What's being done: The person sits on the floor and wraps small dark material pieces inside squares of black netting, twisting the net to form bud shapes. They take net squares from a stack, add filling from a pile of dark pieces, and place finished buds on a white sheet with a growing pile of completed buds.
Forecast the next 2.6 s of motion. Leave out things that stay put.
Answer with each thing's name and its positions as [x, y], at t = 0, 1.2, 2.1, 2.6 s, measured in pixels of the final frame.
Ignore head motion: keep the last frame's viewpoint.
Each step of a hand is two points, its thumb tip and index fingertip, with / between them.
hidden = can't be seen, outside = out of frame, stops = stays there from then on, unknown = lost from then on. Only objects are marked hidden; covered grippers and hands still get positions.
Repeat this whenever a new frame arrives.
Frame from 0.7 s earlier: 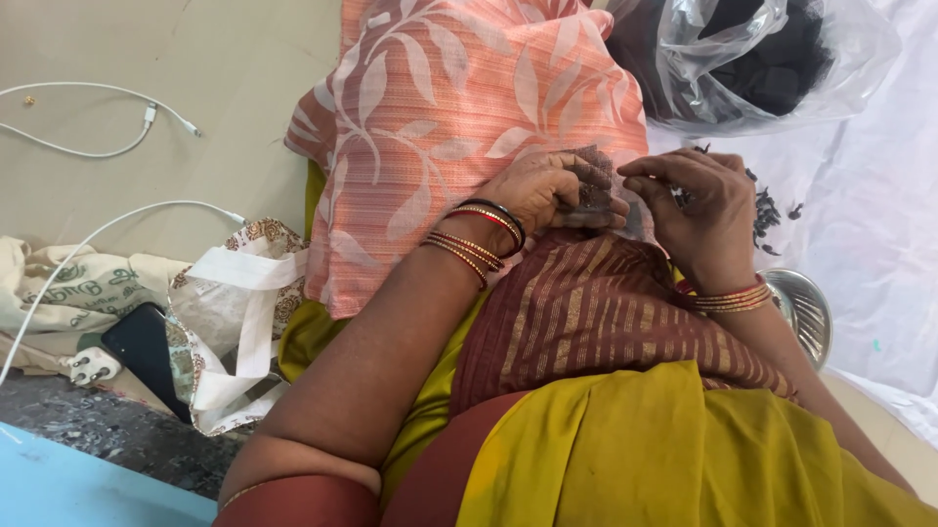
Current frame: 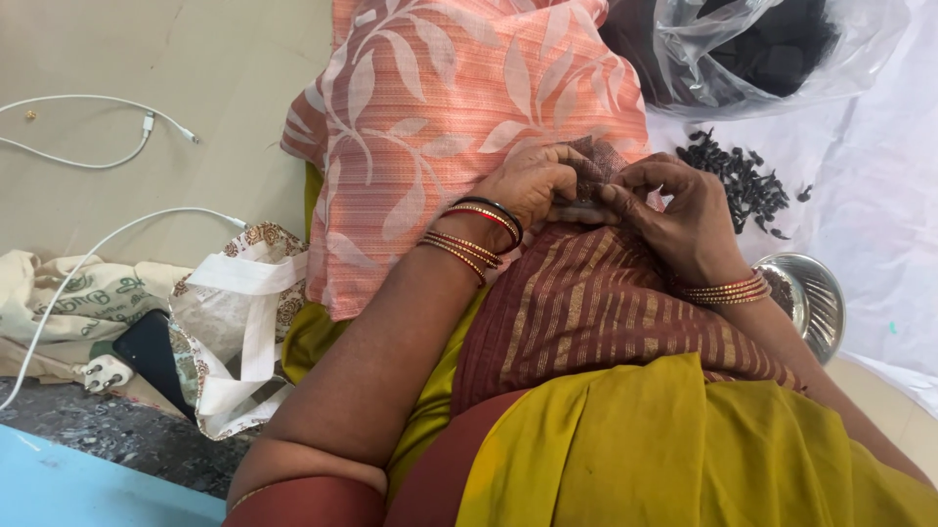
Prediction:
left hand: [572, 190]/[598, 172] [592, 175]/[603, 190] [600, 194]/[607, 197] [601, 186]/[611, 184]
right hand: [609, 196]/[617, 189] [618, 198]/[623, 191] [616, 200]/[620, 198] [632, 203]/[629, 181]

